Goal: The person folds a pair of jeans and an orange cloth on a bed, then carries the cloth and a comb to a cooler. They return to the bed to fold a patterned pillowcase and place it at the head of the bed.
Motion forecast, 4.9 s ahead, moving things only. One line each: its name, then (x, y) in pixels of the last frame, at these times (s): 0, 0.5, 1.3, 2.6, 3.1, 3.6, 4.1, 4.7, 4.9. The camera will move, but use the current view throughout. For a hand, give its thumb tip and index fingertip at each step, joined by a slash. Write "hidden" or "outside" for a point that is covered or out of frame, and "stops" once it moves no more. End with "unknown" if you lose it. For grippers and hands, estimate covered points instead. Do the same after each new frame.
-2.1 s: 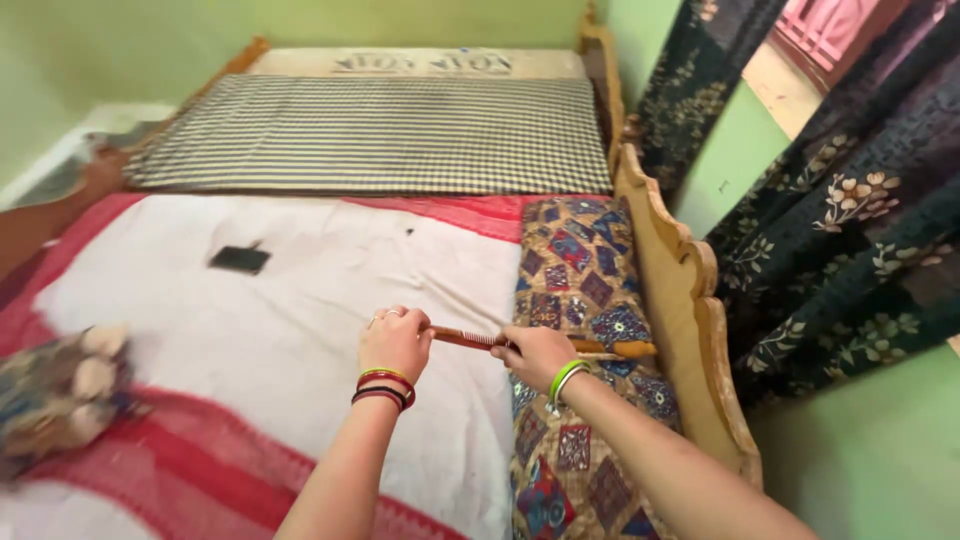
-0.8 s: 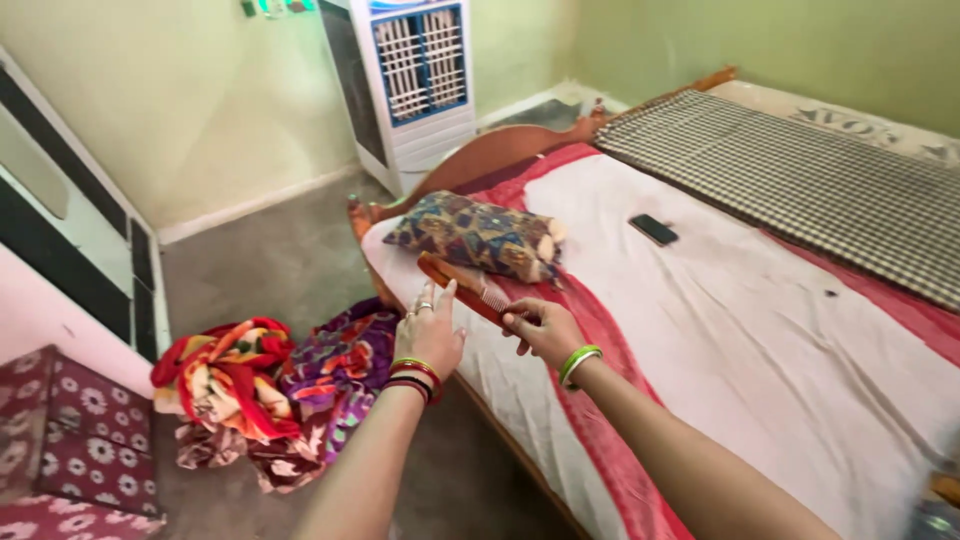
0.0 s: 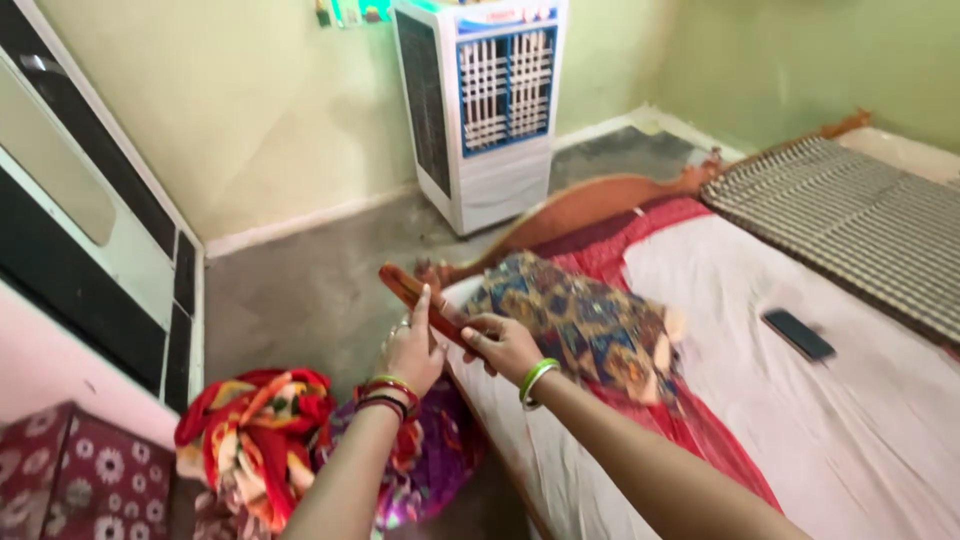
brown comb: (426, 306) (358, 229) (320, 143) (378, 7) outside outside outside stops
left hand: (441, 344)/(421, 284) (380, 276)/(369, 239) (330, 205)/(330, 165) (385, 45)/(381, 11) (412, 23)/outside (434, 12)/(437, 1) (429, 12)/outside (423, 87)/(435, 70) (427, 102)/(441, 86)
right hand: (467, 329)/(462, 328) (384, 252)/(382, 256) (342, 166)/(340, 171) (403, 33)/(408, 34) (428, 2)/outside (448, 4)/outside (445, 7)/outside (431, 84)/(446, 79) (434, 105)/(450, 100)

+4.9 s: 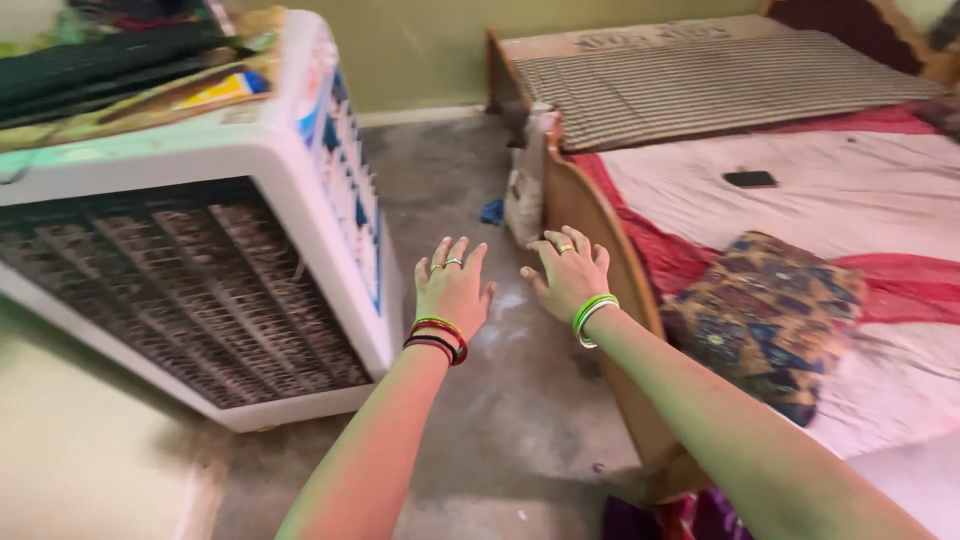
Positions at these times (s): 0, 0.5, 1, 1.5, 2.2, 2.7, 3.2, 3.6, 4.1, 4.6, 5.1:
left hand: (490, 287)/(480, 244) (671, 330)/(666, 283) (755, 302)/(754, 258) (787, 286)/(784, 249) (797, 283)/(779, 247) (879, 307)/(862, 270) outside/(938, 293) (914, 336)/(877, 298) (829, 283)/(796, 256) (772, 308)/(737, 288) (756, 310)/(720, 290)
right hand: (526, 276)/(533, 248) (732, 321)/(730, 289) (801, 301)/(805, 269) (836, 279)/(844, 256) (846, 280)/(840, 257) (948, 309)/(933, 282) outside outside (888, 275)/(869, 255) (829, 288)/(807, 267) (791, 309)/(779, 287)

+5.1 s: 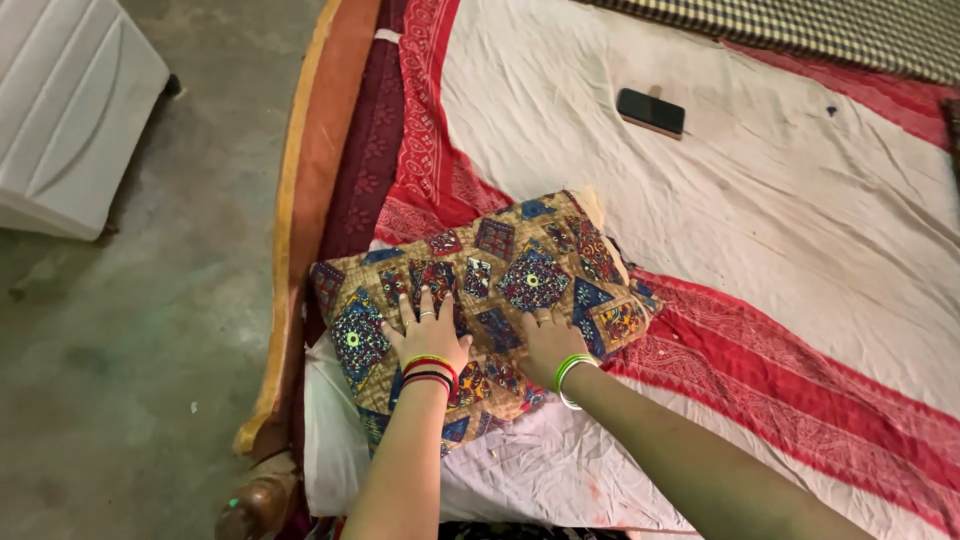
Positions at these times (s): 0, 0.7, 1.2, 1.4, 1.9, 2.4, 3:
patterned pillow: (473, 318) (473, 318) (460, 311) (467, 332) (538, 367) (773, 437) outside
left hand: (468, 340)/(446, 294) (513, 277)/(460, 220) (493, 288)/(468, 274) (501, 309)/(481, 297) (594, 357)/(581, 337) (828, 372)/(805, 355) outside
right hand: (516, 355)/(529, 318) (513, 364)/(523, 312) (540, 415)/(536, 354) (563, 439)/(561, 390) (683, 459)/(684, 423) (786, 413)/(777, 401) outside/(931, 355)

